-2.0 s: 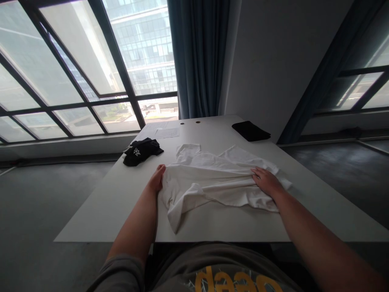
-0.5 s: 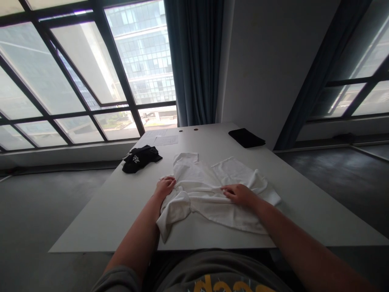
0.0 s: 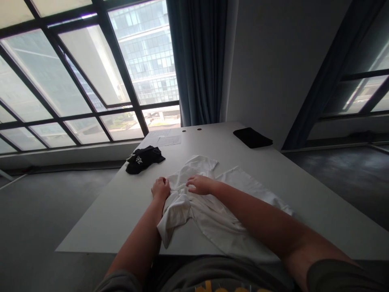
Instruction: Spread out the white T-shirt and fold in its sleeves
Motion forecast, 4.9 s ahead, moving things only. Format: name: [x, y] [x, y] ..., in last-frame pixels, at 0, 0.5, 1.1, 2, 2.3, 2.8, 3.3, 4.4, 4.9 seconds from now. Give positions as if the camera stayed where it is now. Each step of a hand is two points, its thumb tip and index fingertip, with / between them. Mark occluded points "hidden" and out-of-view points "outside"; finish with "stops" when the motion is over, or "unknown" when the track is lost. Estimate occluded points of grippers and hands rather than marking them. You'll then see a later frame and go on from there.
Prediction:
white T-shirt: [220, 204] [229, 205] [246, 198] [241, 201] [240, 199] [233, 197] [230, 199] [228, 210] [224, 212]
left hand: [167, 180]/[167, 181] [166, 178]/[171, 179] [185, 189]/[185, 178] [190, 192]/[190, 192] [194, 199]/[193, 192] [158, 180]/[156, 183] [147, 180]/[146, 181] [179, 198]/[178, 204] [189, 178]/[186, 178]
right hand: [189, 192]/[187, 189] [200, 177]/[202, 168] [217, 175]/[216, 170] [199, 202]/[193, 195] [199, 192]/[198, 180] [210, 173]/[212, 166] [253, 169]/[258, 165] [257, 189]/[258, 191] [226, 181]/[227, 179]

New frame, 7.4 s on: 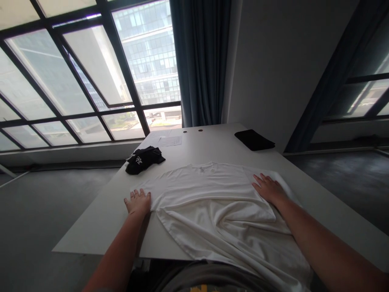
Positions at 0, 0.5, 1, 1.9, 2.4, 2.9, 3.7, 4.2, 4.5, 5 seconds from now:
white T-shirt: [221, 213] [221, 212] [220, 205] [223, 196] [222, 196] [224, 199] [225, 200] [226, 201] [221, 203] [216, 204]
left hand: [148, 193]/[142, 190] [174, 180]/[170, 174] unknown
right hand: [253, 183]/[255, 176] [253, 182]/[255, 175] [250, 173]/[252, 167] [256, 165]/[261, 161] [279, 174]/[280, 170] [280, 182]/[283, 178] [281, 189]/[276, 185] [257, 202]/[256, 202] [258, 202]/[258, 204] [257, 210]/[255, 208]

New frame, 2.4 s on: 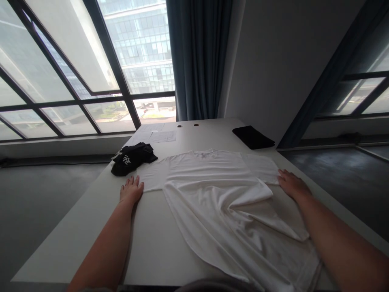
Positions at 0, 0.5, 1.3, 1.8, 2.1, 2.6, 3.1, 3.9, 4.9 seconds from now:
white T-shirt: [220, 199] [222, 203] [224, 206] [226, 209] [221, 212] [215, 213] [211, 206] [214, 204] [205, 200]
left hand: [142, 182]/[138, 176] [147, 190]/[142, 183] [170, 208]/[175, 200] [202, 258]/[205, 257] [180, 234]/[177, 238] [162, 221]/[158, 229] [198, 204]/[200, 192] [212, 215]/[203, 196] [167, 177]/[162, 171]
right hand: [279, 175]/[279, 170] [281, 184]/[283, 179] [284, 194]/[278, 189] [259, 209]/[257, 208] [260, 209]/[259, 210] [259, 218]/[257, 215] [218, 199]/[218, 186] [235, 197]/[231, 187] [227, 177]/[230, 170]

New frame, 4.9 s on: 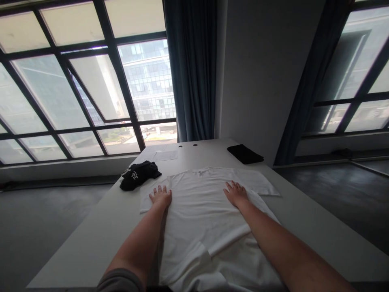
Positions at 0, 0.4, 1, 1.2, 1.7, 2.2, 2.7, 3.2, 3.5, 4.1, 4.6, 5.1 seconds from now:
left hand: [171, 190]/[166, 186] [167, 189]/[160, 190] [179, 182]/[173, 177] [177, 180]/[173, 176] [163, 188]/[162, 183] [181, 185]/[180, 183] [198, 193]/[195, 187] [196, 195]/[193, 188] [190, 193]/[187, 187] [174, 200]/[174, 193] [155, 203]/[155, 198] [150, 204]/[146, 200]
right hand: [225, 190]/[227, 183] [225, 189]/[227, 183] [234, 182]/[236, 177] [238, 177]/[240, 173] [249, 179]/[253, 175] [226, 182]/[226, 175] [209, 198]/[211, 189] [220, 197]/[221, 189] [228, 196]/[230, 188] [230, 197]/[232, 188] stops

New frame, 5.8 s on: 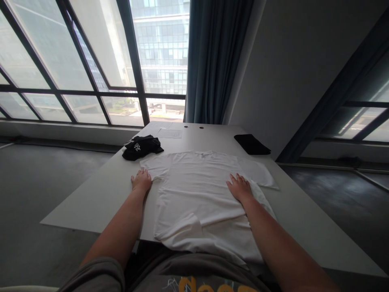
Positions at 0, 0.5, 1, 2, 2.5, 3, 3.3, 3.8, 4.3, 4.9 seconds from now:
white T-shirt: [204, 196] [203, 196] [203, 197] [207, 195] [209, 195] [208, 194] [211, 193] [211, 193] [211, 193] [212, 190]
left hand: [148, 175]/[148, 170] [147, 168]/[148, 165] [148, 166]/[148, 163] [176, 182]/[172, 169] [162, 179]/[162, 176] [162, 180]/[164, 178] [162, 180]/[164, 179] [161, 178]/[162, 177] [166, 178]/[163, 178] [172, 184]/[171, 175]
right hand: [228, 182]/[231, 175] [228, 182]/[231, 176] [228, 182]/[231, 176] [228, 183]/[230, 177] [188, 173]/[188, 170] [180, 160]/[182, 160] [182, 163]/[184, 161] [188, 160]/[187, 156] [181, 163]/[181, 160] [170, 160]/[171, 155]

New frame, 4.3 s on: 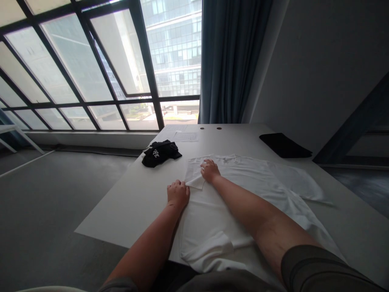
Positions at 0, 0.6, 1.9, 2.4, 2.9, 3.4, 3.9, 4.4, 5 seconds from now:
white T-shirt: [239, 205] [240, 200] [237, 195] [236, 196] [236, 196] [236, 198] [240, 201] [237, 203] [237, 203]
left hand: [187, 187]/[185, 187] [195, 193]/[192, 184] [193, 191]/[189, 186] [196, 186]/[191, 178] [192, 195]/[186, 184] [186, 206]/[184, 193] [182, 221]/[185, 205] [178, 218]/[182, 214] [211, 184]/[206, 174]
right hand: [202, 169]/[201, 166] [190, 166]/[190, 161] [186, 158]/[183, 158] [186, 166]/[182, 166] [187, 160]/[184, 155] [181, 179]/[179, 171] [182, 171]/[182, 164] [232, 167]/[231, 160] [302, 183]/[304, 179]

